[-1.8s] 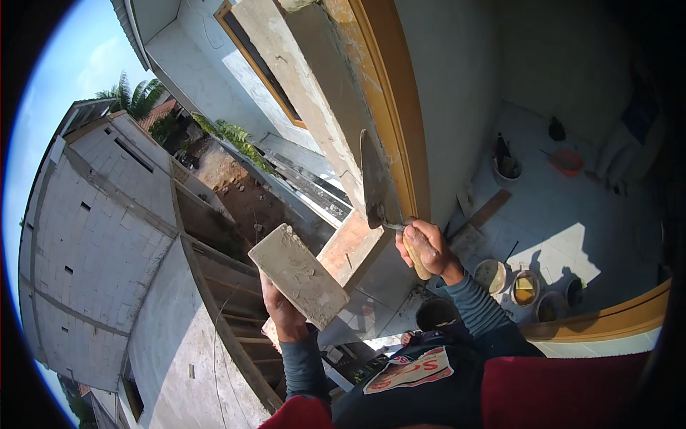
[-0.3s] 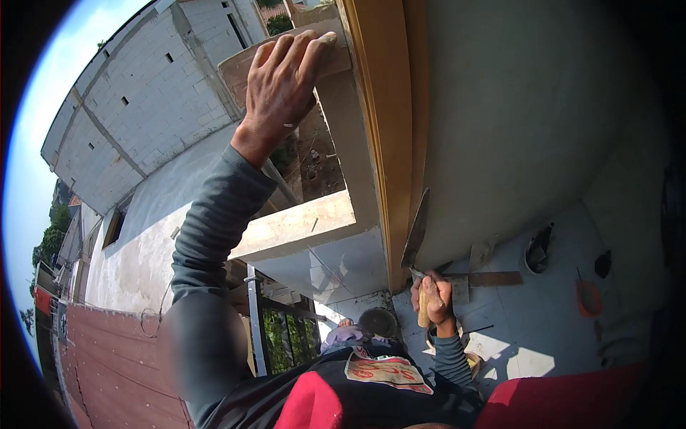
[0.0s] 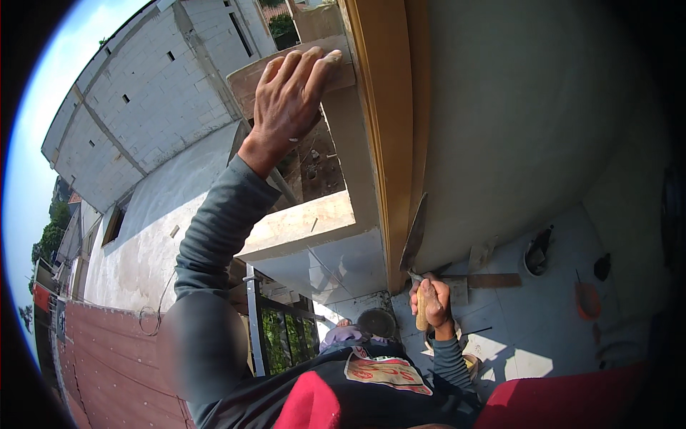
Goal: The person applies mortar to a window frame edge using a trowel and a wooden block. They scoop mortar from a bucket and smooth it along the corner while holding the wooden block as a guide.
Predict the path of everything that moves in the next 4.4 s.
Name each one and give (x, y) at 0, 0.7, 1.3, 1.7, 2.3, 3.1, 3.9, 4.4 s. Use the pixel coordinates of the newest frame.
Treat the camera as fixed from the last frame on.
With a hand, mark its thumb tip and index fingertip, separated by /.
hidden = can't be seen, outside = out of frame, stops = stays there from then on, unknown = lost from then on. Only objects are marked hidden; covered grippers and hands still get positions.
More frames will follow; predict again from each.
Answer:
rectangular wooden float: (290, 75) (320, 155) (345, 220) (296, 194) (282, 222) (265, 214) (272, 221) (283, 228)
metal trowel with wooden handle: (413, 251) (414, 260) (419, 249) (379, 201) (370, 168) (323, 113) (332, 86) (304, 203)
left hand: (315, 80)/(336, 51) (344, 166)/(360, 144) (355, 228)/(356, 207) (277, 182)/(288, 155) (264, 207)/(302, 182) (252, 208)/(265, 190) (259, 213)/(273, 199) (278, 210)/(297, 201)
right hand: (426, 279)/(415, 292) (427, 288)/(416, 298) (429, 288)/(416, 289) (370, 264)/(383, 255) (357, 223)/(370, 220) (328, 154)/(318, 159) (341, 121)/(330, 133) (320, 241)/(327, 235)

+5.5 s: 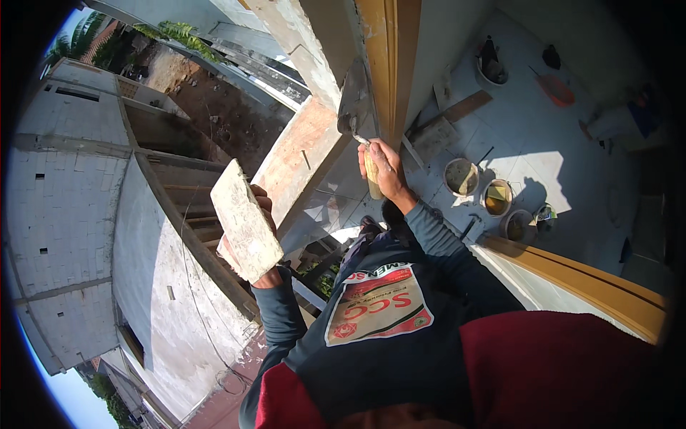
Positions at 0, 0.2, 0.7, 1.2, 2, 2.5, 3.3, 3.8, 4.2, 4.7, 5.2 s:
rectangular wooden float: (245, 220) (242, 219) (246, 213) (248, 211) (242, 211) (249, 212) (298, 194) (271, 178) (264, 192) (299, 187) (258, 183)
metal trowel with wooden handle: (355, 116) (355, 126) (349, 164) (360, 162) (358, 160) (381, 156) (383, 82) (359, 173) (397, 134) (381, 144) (363, 178)
left hand: (226, 225)/(239, 185) (223, 221)/(238, 186) (224, 221)/(247, 178) (223, 224)/(248, 177) (218, 220)/(242, 175) (229, 217)/(247, 175) (267, 190)/(295, 166) (256, 172)/(269, 151) (243, 198)/(265, 158) (273, 190)/(288, 167) (243, 178)/(260, 150)
right hand: (374, 145)/(360, 152) (368, 149)/(357, 158) (358, 176)/(348, 187) (367, 170)/(353, 181) (383, 187)/(364, 201) (398, 192)/(407, 189) (403, 158)/(411, 143) (387, 206)/(398, 196) (411, 179)/(421, 167) (398, 199)/(408, 183) (384, 213)/(396, 201)

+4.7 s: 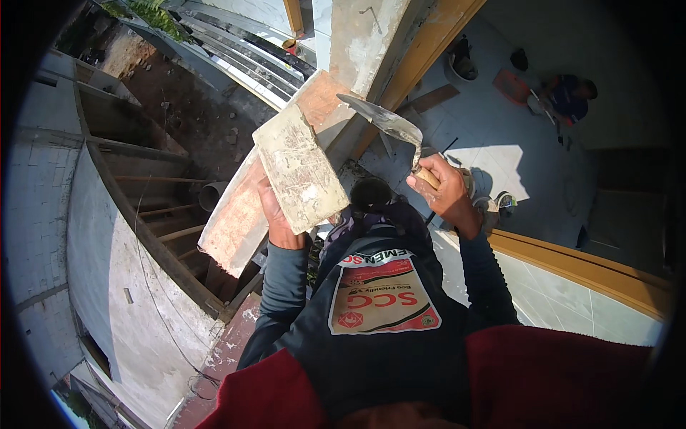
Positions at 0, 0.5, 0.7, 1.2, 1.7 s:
rectangular wooden float: (300, 167) (263, 160) (251, 169) (244, 189) (251, 187)
metal trowel with wooden handle: (394, 127) (370, 160) (386, 149) (350, 135) (353, 134)
left hand: (269, 170)/(289, 145) (245, 153)/(267, 121) (225, 175)/(255, 125) (216, 200)/(240, 146) (221, 197)/(250, 140)
right hand: (410, 182)/(419, 168) (391, 197)/(404, 185) (402, 186)/(389, 185) (358, 149)/(341, 159) (364, 151)/(349, 159)

